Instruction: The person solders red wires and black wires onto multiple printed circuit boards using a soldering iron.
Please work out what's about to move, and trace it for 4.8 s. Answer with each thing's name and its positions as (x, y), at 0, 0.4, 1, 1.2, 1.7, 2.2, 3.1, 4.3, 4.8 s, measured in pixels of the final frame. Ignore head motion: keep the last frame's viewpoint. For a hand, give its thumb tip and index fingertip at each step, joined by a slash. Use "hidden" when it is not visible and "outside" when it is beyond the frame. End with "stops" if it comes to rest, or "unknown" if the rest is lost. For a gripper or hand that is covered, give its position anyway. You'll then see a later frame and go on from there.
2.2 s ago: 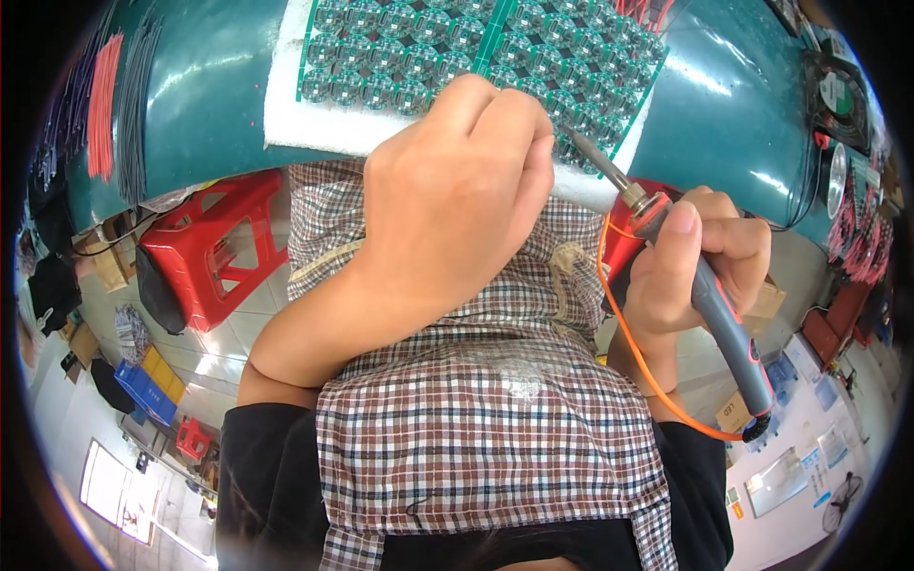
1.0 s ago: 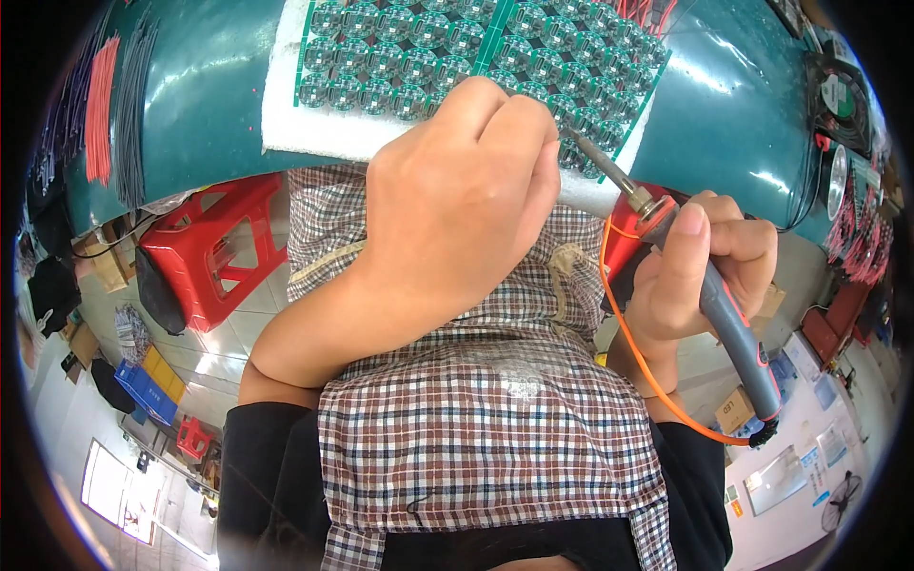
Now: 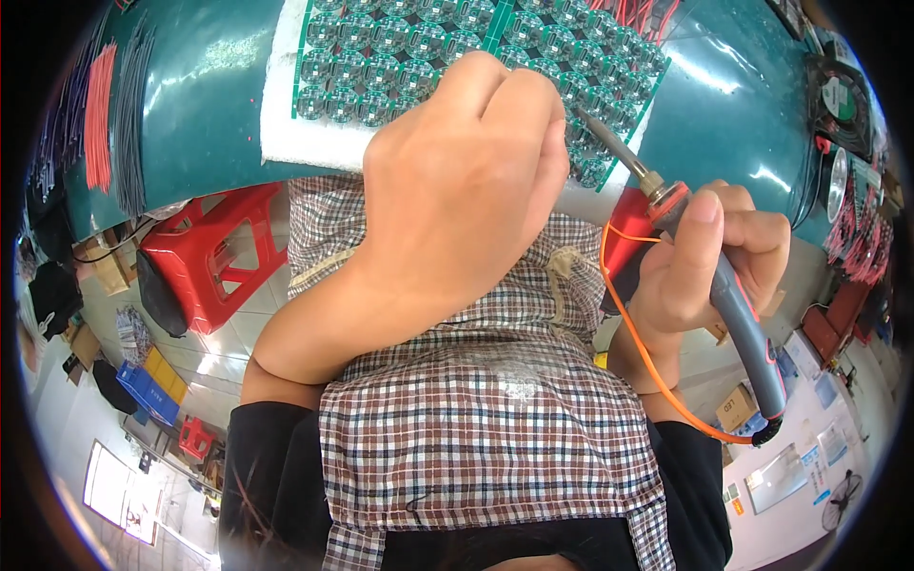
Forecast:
grey and red soldering iron: (688, 231) (687, 233) (694, 234) (696, 234) (717, 244) (714, 210) (726, 224) (731, 191) (734, 191)
thin solder wire: (570, 113) (575, 115) (579, 116) (581, 117) (584, 115) (592, 88) (600, 94) (609, 58) (613, 67)
left hand: (538, 127)/(541, 118) (549, 130)/(551, 121) (550, 131)/(553, 124) (554, 132)/(557, 124) (551, 123)/(555, 117) (559, 101)/(563, 94) (568, 106)/(577, 95) (591, 76)/(599, 68) (578, 76)/(585, 68)

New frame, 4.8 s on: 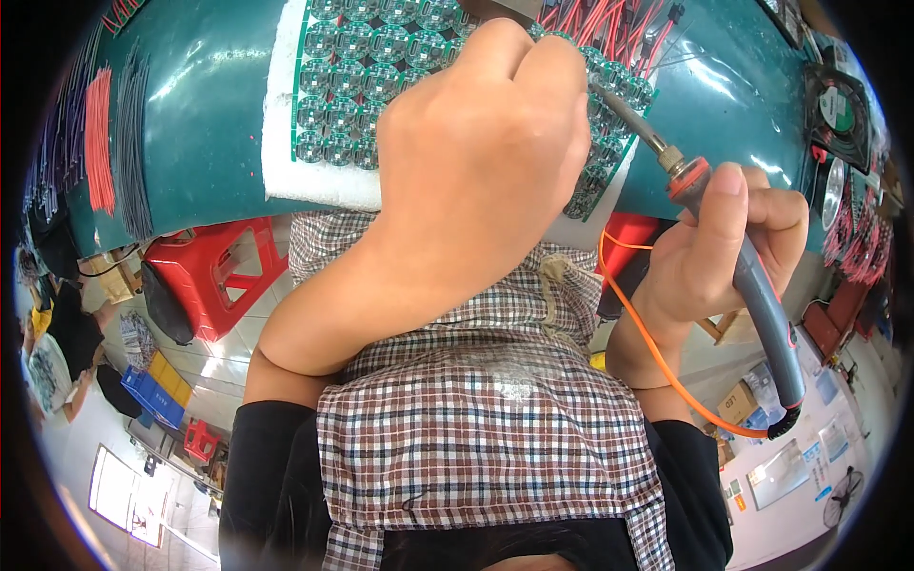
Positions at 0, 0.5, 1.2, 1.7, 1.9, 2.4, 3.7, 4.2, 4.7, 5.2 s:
grey and red soldering iron: (710, 208) (717, 212) (726, 221) (699, 198) (697, 195) (706, 200) (679, 226) (689, 228) (687, 227) (674, 263)
thin solder wire: (590, 87) (595, 87) (573, 84) (562, 73) (563, 74) (568, 74) (549, 104) (559, 110) (564, 107) (544, 142)
left hand: (556, 98)/(561, 91) (561, 98)/(566, 92) (536, 95)/(541, 86) (520, 86)/(529, 72) (524, 87)/(529, 74) (531, 87)/(534, 79) (518, 122)/(523, 116) (526, 121)/(528, 115) (531, 121)/(533, 115) (511, 155)/(517, 147)
right hand: (717, 159)/(739, 212) (727, 163)/(746, 216) (741, 168)/(755, 223) (699, 139)/(732, 196) (698, 135)/(730, 193) (710, 141)/(740, 199) (691, 173)/(708, 226) (694, 177)/(723, 227) (698, 174)/(714, 227) (681, 217)/(700, 268)

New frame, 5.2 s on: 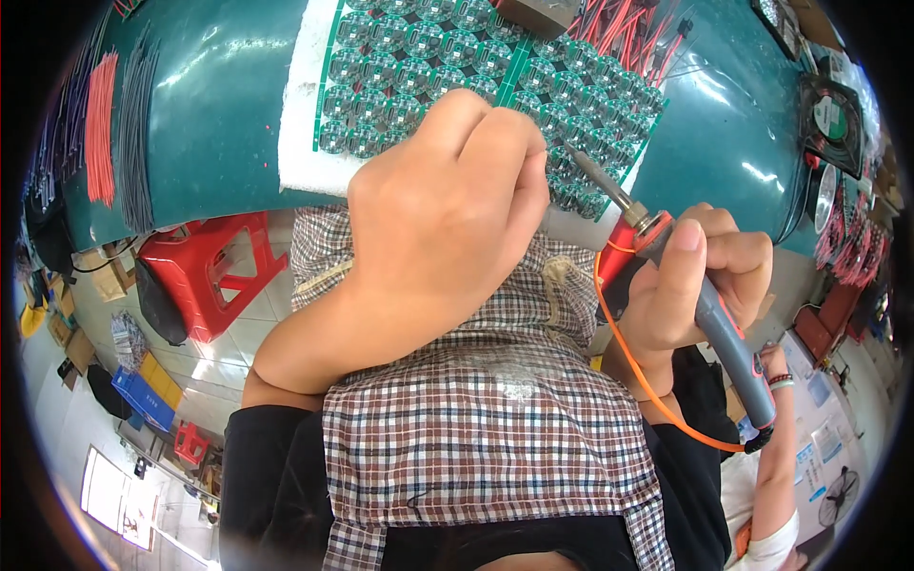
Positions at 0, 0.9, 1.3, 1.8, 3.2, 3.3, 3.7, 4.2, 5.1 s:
grey and red soldering iron: (674, 260) (663, 254) (669, 253) (675, 257) (646, 270) (646, 269) (650, 271) (645, 267) (626, 287)
thin solder wire: (553, 146) (554, 144) (556, 140) (551, 145) (540, 167) (540, 166) (543, 166) (543, 162) (522, 187)
left hand: (520, 157)/(527, 149) (527, 156)/(530, 148) (526, 155)/(529, 150) (525, 156)/(526, 148) (516, 184)/(511, 178) (515, 182)/(510, 176) (515, 178)/(515, 173) (521, 176)/(516, 171) (497, 197)/(497, 190)
right hand: (681, 217)/(698, 264) (673, 209)/(688, 257) (677, 206)/(692, 254) (672, 213)/(699, 253) (648, 225)/(668, 269) (648, 224)/(668, 268) (655, 228)/(676, 273) (652, 223)/(670, 268) (612, 253)/(652, 278)

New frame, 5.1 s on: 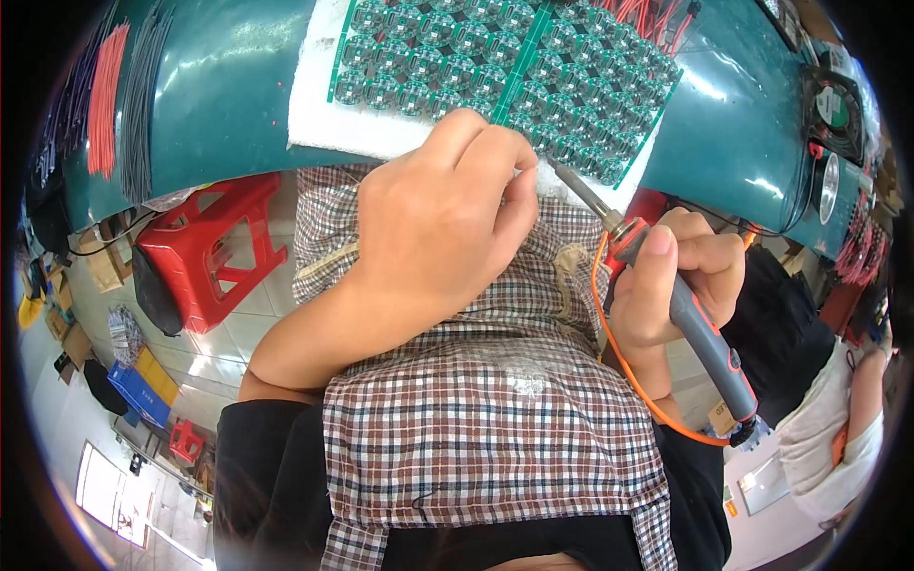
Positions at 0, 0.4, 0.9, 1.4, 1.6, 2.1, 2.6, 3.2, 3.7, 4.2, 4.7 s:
grey and red soldering iron: (651, 266) (654, 269) (652, 265) (653, 265) (655, 266) (649, 267) (635, 255) (640, 256) (642, 257) (661, 239) (655, 232)
thin solder wire: (543, 161) (547, 164) (548, 162) (552, 159) (551, 159) (515, 152) (524, 148) (532, 153) (536, 147) (540, 124) (542, 124)
left hand: (516, 173)/(517, 164) (520, 173)/(519, 164) (525, 176)/(521, 170) (529, 166)/(527, 160) (526, 170)/(525, 163) (492, 168)/(492, 160) (498, 167)/(496, 161) (505, 169)/(500, 166) (513, 162)/(511, 156) (512, 134)/(510, 129) (520, 132)/(518, 123)
right hand: (636, 229)/(677, 256) (644, 232)/(678, 263) (655, 221)/(675, 263) (657, 223)/(674, 263) (658, 224)/(676, 265) (654, 232)/(674, 265) (633, 216)/(658, 256) (633, 221)/(669, 254) (647, 216)/(669, 256) (647, 202)/(689, 234) (659, 186)/(677, 231)

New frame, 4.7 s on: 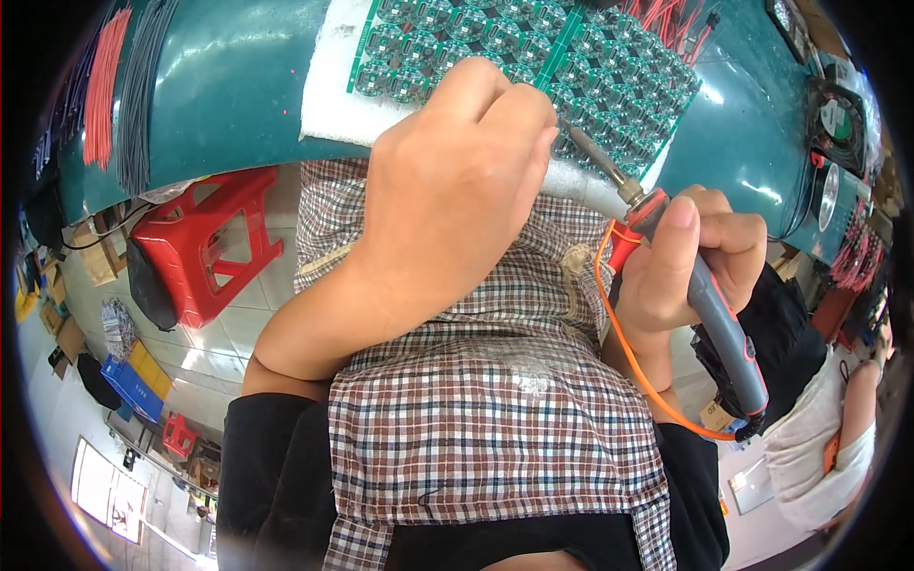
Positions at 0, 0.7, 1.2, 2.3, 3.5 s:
grey and red soldering iron: (668, 237) (673, 239) (694, 247) (686, 214) (688, 217)
thin solder wire: (560, 124) (559, 123) (562, 111) (574, 98) (574, 97)
left hand: (537, 131)/(536, 123) (535, 134)/(534, 126) (531, 119)/(535, 110) (548, 105)/(550, 95) (538, 109)/(545, 102)
right hand: (675, 193)/(690, 237) (681, 194)/(695, 242) (689, 204)/(717, 242) (680, 171)/(714, 211) (684, 175)/(716, 215)

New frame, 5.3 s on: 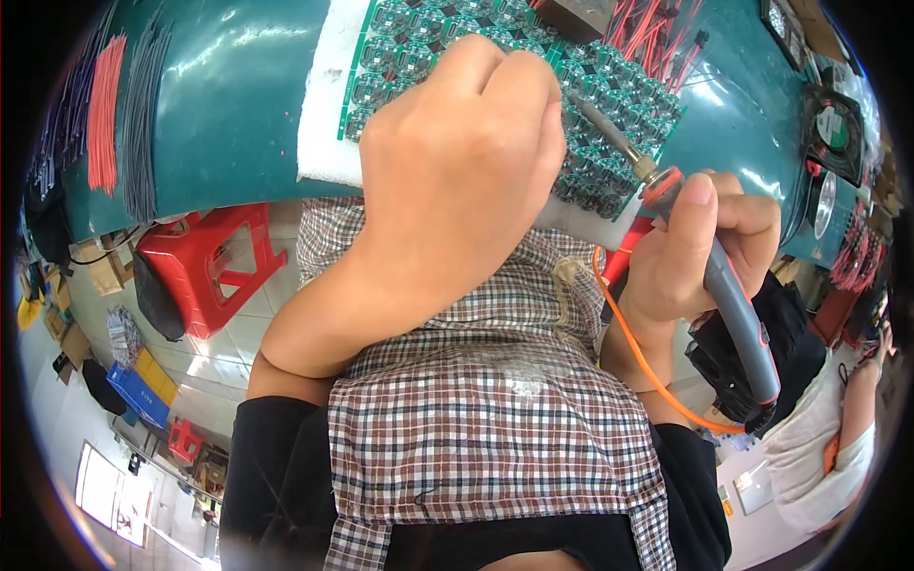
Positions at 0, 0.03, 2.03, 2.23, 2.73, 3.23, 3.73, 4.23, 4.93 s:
grey and red soldering iron: (684, 216) (683, 215) (700, 192) (707, 198) (704, 192) (723, 201) (697, 190) (682, 174) (681, 173)
thin solder wire: (566, 96) (565, 96) (583, 70) (585, 72) (585, 71) (585, 72) (560, 62) (550, 60) (547, 60)
left hand: (533, 108)/(536, 101) (534, 107)/(537, 101) (549, 81)/(554, 73) (550, 80)/(555, 74) (552, 84)/(557, 76) (549, 84)/(554, 75) (522, 74)/(529, 64) (513, 69)/(518, 58) (517, 74)/(519, 62)
right hand: (684, 171)/(713, 218) (684, 171)/(713, 218) (704, 144)/(729, 194) (712, 148)/(735, 202) (710, 141)/(733, 197) (730, 148)/(747, 202) (697, 139)/(729, 195) (673, 124)/(716, 174) (677, 121)/(717, 175)

